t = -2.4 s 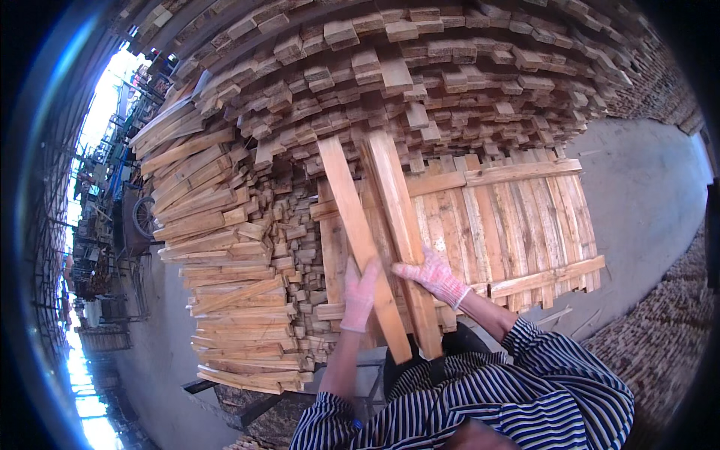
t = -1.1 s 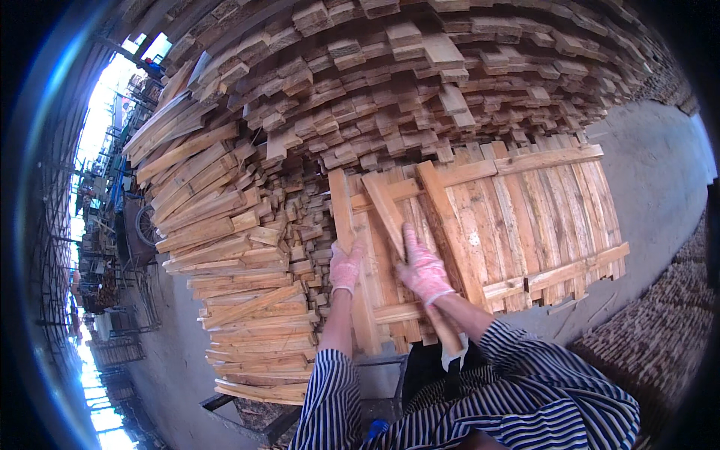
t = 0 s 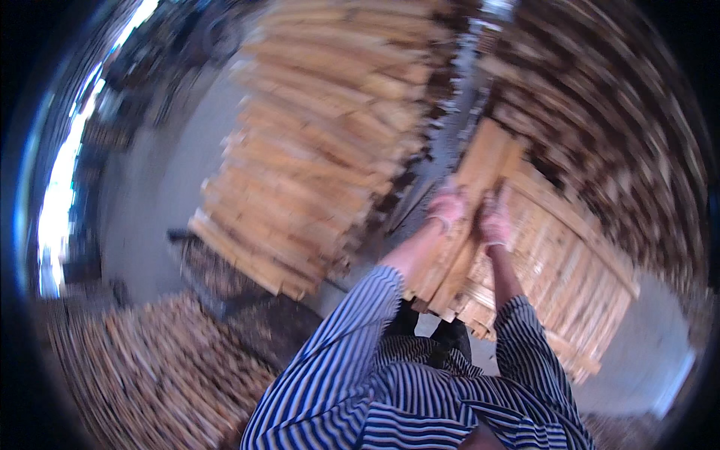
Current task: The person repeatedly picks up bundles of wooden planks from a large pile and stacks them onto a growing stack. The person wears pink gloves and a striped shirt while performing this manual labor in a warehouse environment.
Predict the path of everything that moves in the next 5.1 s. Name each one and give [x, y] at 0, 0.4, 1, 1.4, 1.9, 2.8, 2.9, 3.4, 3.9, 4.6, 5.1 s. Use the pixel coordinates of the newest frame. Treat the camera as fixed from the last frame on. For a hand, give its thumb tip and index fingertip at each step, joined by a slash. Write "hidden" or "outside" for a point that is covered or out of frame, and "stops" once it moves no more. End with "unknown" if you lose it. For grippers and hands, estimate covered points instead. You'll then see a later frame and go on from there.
small bundle of reddish wooden planks: [467, 219] [472, 224] [490, 209] stops
bundle of pale and tan wooden planks: [270, 236] [270, 236] [270, 236] [275, 221] [281, 243] [288, 253] [296, 265] [307, 241] [527, 92] [558, 225] [516, 265]
left hand: [467, 190]/[453, 186] [352, 254]/[343, 254] [287, 255]/[263, 268] [281, 232]/[253, 242] [292, 255]/[283, 268] [294, 268]/[304, 262] [308, 294]/[315, 283] [327, 271]/[321, 256] [532, 250]/[524, 177] [549, 270]/[545, 246] [520, 258]/[504, 244]
right hand: [489, 193]/[504, 183] [494, 189]/[512, 173] [315, 252]/[307, 223] [323, 233]/[319, 206] [314, 275]/[316, 249] [321, 276]/[343, 247] [324, 270]/[329, 275] [331, 280]/[332, 229] [542, 253]/[578, 152] [551, 286]/[566, 248] [533, 275]/[536, 272]

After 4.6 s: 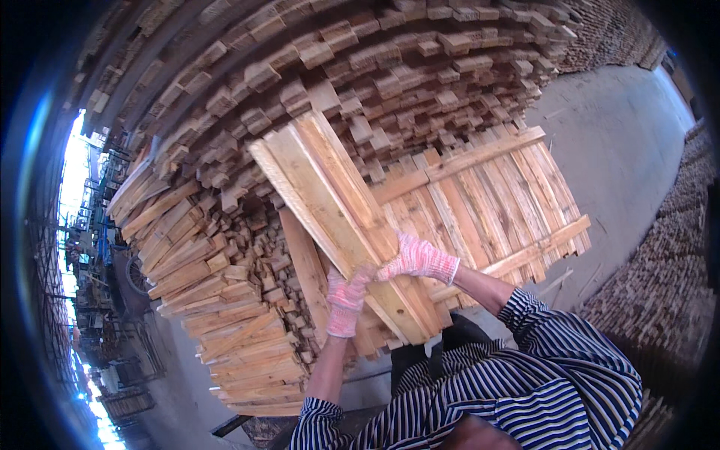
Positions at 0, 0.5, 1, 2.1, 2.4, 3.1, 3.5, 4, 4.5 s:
small bundle of reddish wooden planks: [307, 270] [307, 270] [307, 270] [307, 270] [307, 270] [307, 270] [307, 270] [307, 270] [317, 285]
bundle of pale and tan wooden planks: [351, 231] [394, 267] [398, 262] [377, 267] [377, 265] [374, 274] [364, 273] [368, 272] [373, 273]
left hand: [364, 271]/[354, 257] [381, 267]/[373, 266] [375, 265]/[359, 267] [373, 266]/[345, 265] [373, 263]/[348, 263] [354, 265]/[339, 266] [347, 266]/[338, 266] [348, 266]/[340, 264] [304, 281]/[292, 281]
right hand: [375, 280]/[377, 232] [398, 267]/[412, 254] [458, 213]/[474, 188] [399, 276]/[401, 244] [380, 266]/[389, 242] [466, 217]/[470, 193] [473, 205]/[479, 179] [372, 262]/[374, 240] [378, 257]/[392, 235]

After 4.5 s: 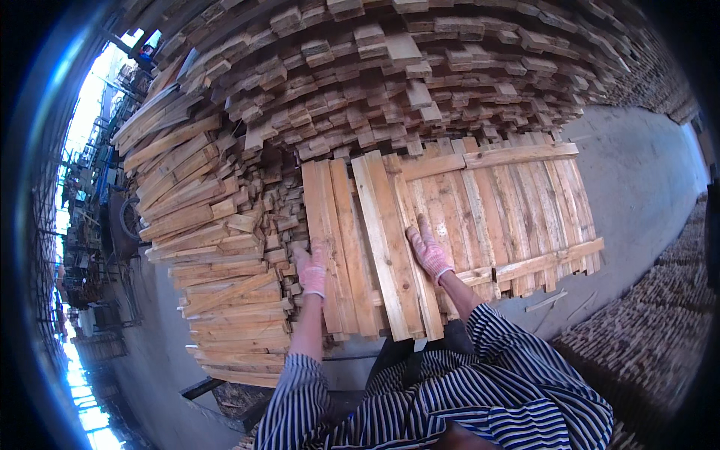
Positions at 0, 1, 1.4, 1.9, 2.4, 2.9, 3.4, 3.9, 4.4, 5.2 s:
bundle of pale and tan wooden planks: [396, 247] [396, 241] [405, 227] stops
bundle of knotty tan wooden planks: hidden [254, 335] [254, 335] [249, 325] [252, 337] [243, 334] [291, 341] [202, 242] [290, 191] [484, 232]
left hand: [324, 240]/[308, 238] [339, 236]/[324, 234] [281, 340]/[298, 337] [280, 331]/[290, 319] [271, 347]/[276, 341] [246, 342]/[256, 327] [263, 357]/[274, 341] [278, 283]/[254, 273] [287, 233]/[280, 212] [350, 223]/[365, 223]
right hand: [408, 231]/[424, 213] [416, 222]/[419, 215] [370, 238]/[372, 211] [269, 325]/[256, 301] [272, 345]/[265, 319] [243, 344]/[250, 311] [281, 362]/[296, 338] [235, 312]/[213, 230] [310, 270]/[320, 181] [520, 223]/[526, 209]

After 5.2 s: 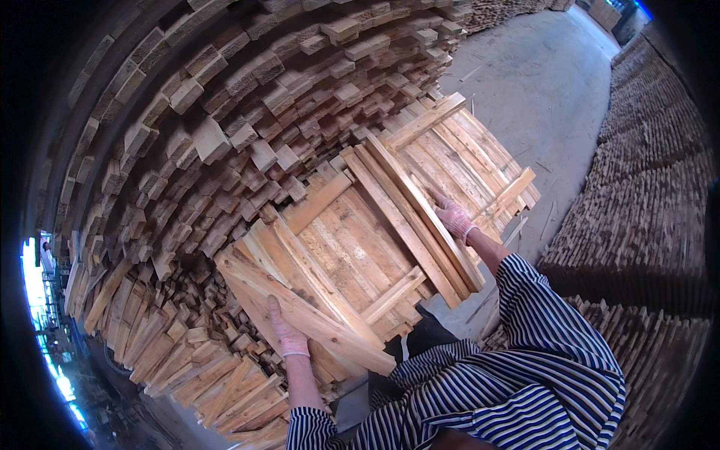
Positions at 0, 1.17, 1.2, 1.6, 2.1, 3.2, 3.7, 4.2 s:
bundle of knotty tan wooden planks: [399, 231] [336, 274] [330, 276] [337, 284] [336, 293] [326, 308] [344, 283] [350, 272]
left hand: [272, 299]/[288, 287] [273, 297]/[288, 287] [272, 296]/[288, 287] [271, 295]/[288, 284] [268, 298]/[285, 289] [279, 288]/[295, 281] [299, 275]/[326, 265] [306, 265]/[322, 261]
right hand: [428, 205]/[429, 187] [343, 271]/[350, 237] [337, 274]/[345, 242] [331, 275]/[339, 253] [389, 223]/[391, 197] [313, 309]/[307, 277] [368, 261]/[363, 241] [356, 269]/[353, 238]

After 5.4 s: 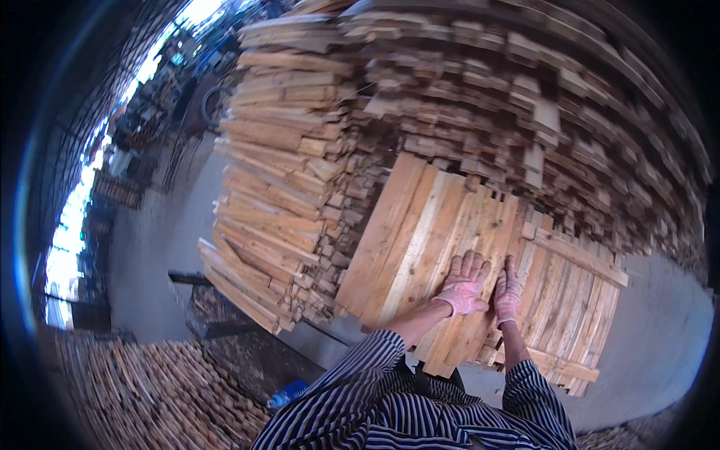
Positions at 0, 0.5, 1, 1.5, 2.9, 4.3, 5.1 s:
bundle of knotty tan wooden planks: [475, 276] [476, 249] stops
bundle of tan and greyish wooden planks: [257, 270] [257, 270] [252, 281] [246, 271] [272, 293] [374, 178] [443, 286]
left hand: [485, 308]/[484, 262] [322, 269]/[314, 268] [282, 317]/[290, 321] [279, 292]/[285, 295] [273, 301]/[285, 299] [367, 229]/[378, 222] [431, 254]/[438, 254]
right hand: [503, 272]/[510, 257] [501, 256]/[511, 242] [299, 301]/[297, 280] [258, 285]/[263, 258] [272, 299]/[285, 293] [394, 254]/[439, 217] [485, 286]/[515, 275]

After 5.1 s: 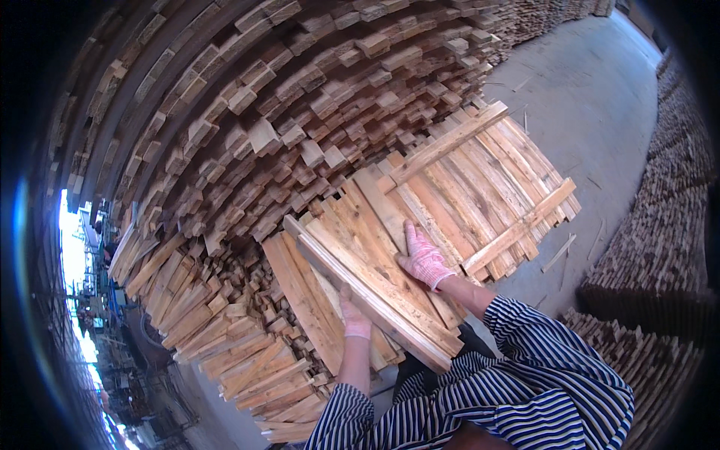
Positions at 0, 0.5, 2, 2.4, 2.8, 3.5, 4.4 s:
bundle of tan and greyish wooden planks: [380, 287] [380, 279] [387, 264] [408, 244] [404, 247] [372, 233] [306, 278]
left hand: [344, 282]/[354, 273] [362, 273]/[370, 266] [361, 260]/[381, 254] [359, 262]/[376, 252] [363, 259]/[382, 250] [314, 357]/[322, 339] [302, 347]/[307, 351]
right hand: [400, 254]/[410, 220] [392, 280]/[381, 241] [406, 278]/[398, 245] [426, 221]/[425, 202] [419, 219]/[419, 195] [346, 226]/[327, 220] [273, 367]/[251, 355]

